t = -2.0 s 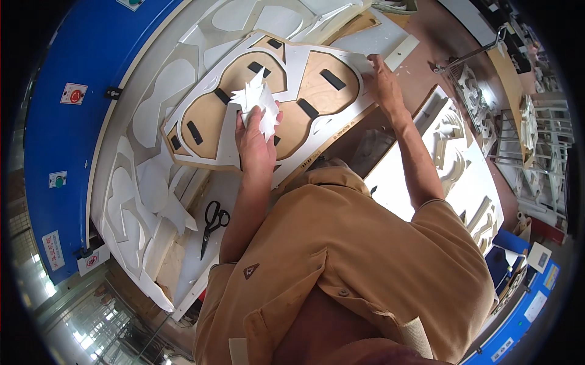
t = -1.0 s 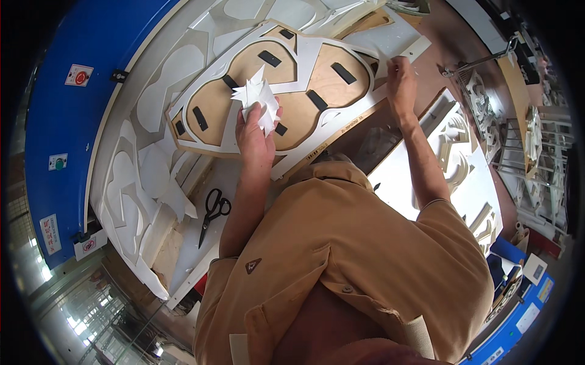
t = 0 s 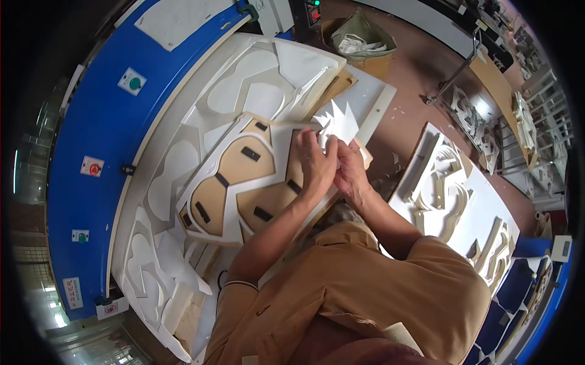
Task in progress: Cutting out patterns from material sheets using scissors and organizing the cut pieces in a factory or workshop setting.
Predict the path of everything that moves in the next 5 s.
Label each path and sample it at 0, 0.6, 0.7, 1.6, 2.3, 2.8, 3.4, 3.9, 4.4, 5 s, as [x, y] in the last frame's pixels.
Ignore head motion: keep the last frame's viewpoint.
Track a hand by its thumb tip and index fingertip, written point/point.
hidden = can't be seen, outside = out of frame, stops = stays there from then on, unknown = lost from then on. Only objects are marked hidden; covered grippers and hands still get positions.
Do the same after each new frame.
bunch of white scraps: [335, 125] [367, 12] [361, 13] hidden hidden hidden hidden hidden hidden hidden
white cut-out frame with curved openings: [272, 180] [272, 180] [272, 180] [238, 194] [239, 193] [237, 198] [228, 208] [233, 199] stops
left hand: [333, 137]/[317, 126] [335, 51]/[331, 47] [304, 68]/[305, 67] [194, 202]/[191, 191] [201, 192]/[190, 189] [200, 198]/[192, 195] [167, 236]/[169, 234] [170, 200]/[174, 197] [180, 204]/[182, 199] [179, 208]/[182, 202]
right hand: [336, 135]/[330, 128] [383, 22]/[385, 26] [381, 31]/[384, 35] [213, 171]/[206, 167] [213, 167]/[207, 164] [203, 182]/[201, 177] [180, 204]/[179, 199] [188, 181]/[188, 177] [193, 174]/[194, 170] [196, 168]/[197, 166]

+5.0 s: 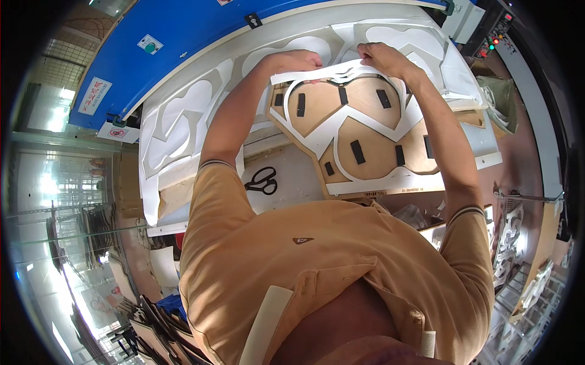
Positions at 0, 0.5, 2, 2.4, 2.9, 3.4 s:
white cut-out frame with curved openings: [346, 110] [347, 111] [337, 118] [314, 112] [343, 107] [438, 153]
left hand: [313, 74]/[317, 73] [318, 74]/[324, 75] [320, 83]/[319, 77] [272, 104]/[274, 95] [302, 135]/[304, 118] [368, 163]/[370, 148]
right hand: [365, 60]/[368, 59] [365, 73]/[368, 71] [329, 71]/[318, 83] [321, 78]/[311, 84] [397, 60]/[379, 59] [531, 131]/[519, 116]

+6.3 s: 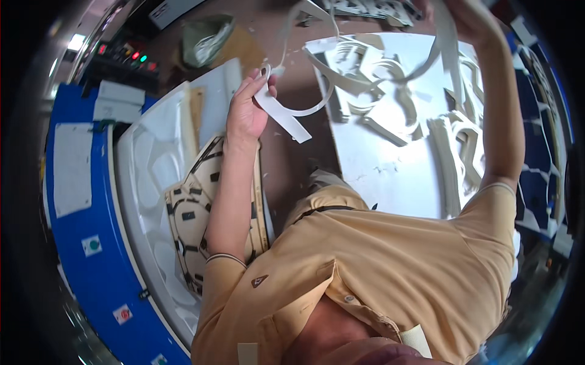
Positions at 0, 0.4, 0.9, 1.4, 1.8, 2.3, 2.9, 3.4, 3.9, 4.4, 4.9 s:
white cut-out frame with curved openings: [352, 82] [390, 69] [385, 47] [379, 69] [384, 68] [380, 75] stops
left hand: [275, 73]/[276, 63] [326, 60]/[319, 48] [339, 53]/[333, 38] [350, 73]/[347, 69] [350, 57]/[352, 57] [343, 80]/[343, 81] [377, 83]/[372, 79] [391, 105]/[385, 93] [395, 117]/[401, 109] [396, 107]/[401, 106] [393, 116]/[396, 113]
right hand: [468, 8]/[458, 5] [437, 64]/[433, 68] [433, 59]/[430, 61] [417, 81]/[414, 84] [429, 76]/[425, 77] [423, 94]/[420, 96] [421, 95]/[420, 98] [421, 94]/[420, 98] [422, 93]/[421, 97] [424, 92]/[424, 97] [422, 98]/[424, 101]

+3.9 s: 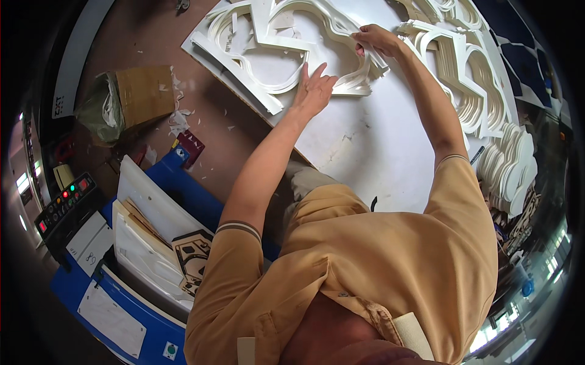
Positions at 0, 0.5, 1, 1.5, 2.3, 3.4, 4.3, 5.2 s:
white cut-out frame with curved openings: [287, 43] [289, 41] [285, 40] [276, 40] [263, 40] [269, 39] [275, 40] [276, 36]
left hand: [333, 91]/[335, 76] [327, 85]/[333, 77] [329, 93]/[331, 87] [317, 96]/[319, 80] [209, 49]/[191, 51] [212, 42]/[198, 51] [224, 51]/[217, 60] [246, 30]/[221, 26]
right hand: [354, 35]/[356, 39] [357, 33]/[361, 39] [358, 39]/[362, 40] [347, 33]/[352, 27] [218, 9]/[216, 4] [226, 10]/[220, 1] outside [310, 1]/outside

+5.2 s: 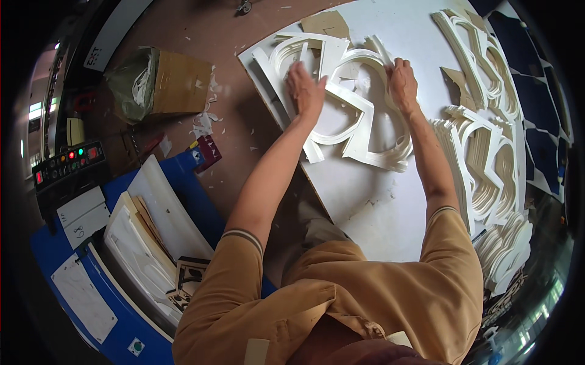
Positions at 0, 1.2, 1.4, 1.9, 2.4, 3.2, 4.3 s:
left hand: [319, 77]/[297, 63] [304, 62]/[282, 52] [276, 73]/[253, 69] [292, 81]/[273, 90] [314, 119]/[302, 122] [372, 166]/[381, 160] [371, 146]/[372, 129]
right hand: [387, 70]/[393, 68] [387, 81]/[406, 67] [387, 100]/[402, 86] [408, 106]/[419, 97] [414, 128]/[416, 120] [403, 167]/[401, 161] [392, 169]/[394, 154]

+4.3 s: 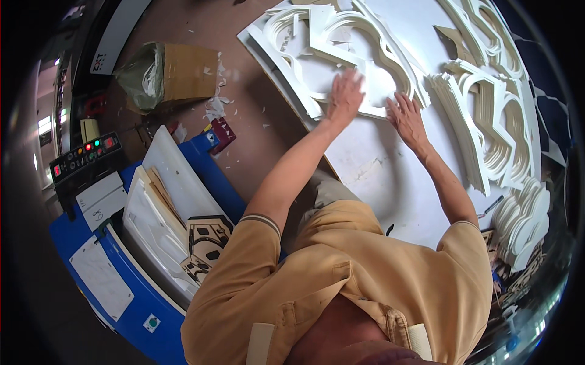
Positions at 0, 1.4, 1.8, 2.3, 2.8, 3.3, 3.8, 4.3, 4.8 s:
left hand: [362, 91]/[359, 75] [306, 78]/[293, 82] [310, 76]/[297, 80] [305, 80]/[291, 84] [305, 78]/[291, 81] [299, 79]/[287, 82] [298, 82]/[283, 86] [298, 89]/[285, 90] [277, 225]/[267, 222]
right hand: [389, 115]/[389, 100] [353, 74]/[364, 74] [401, 58]/[412, 49] [395, 61]/[405, 51] [373, 25]/[382, 19] [362, 14]/[372, 6] [362, 20]/[372, 8] [354, 91]/[365, 70] [276, 208]/[277, 186]

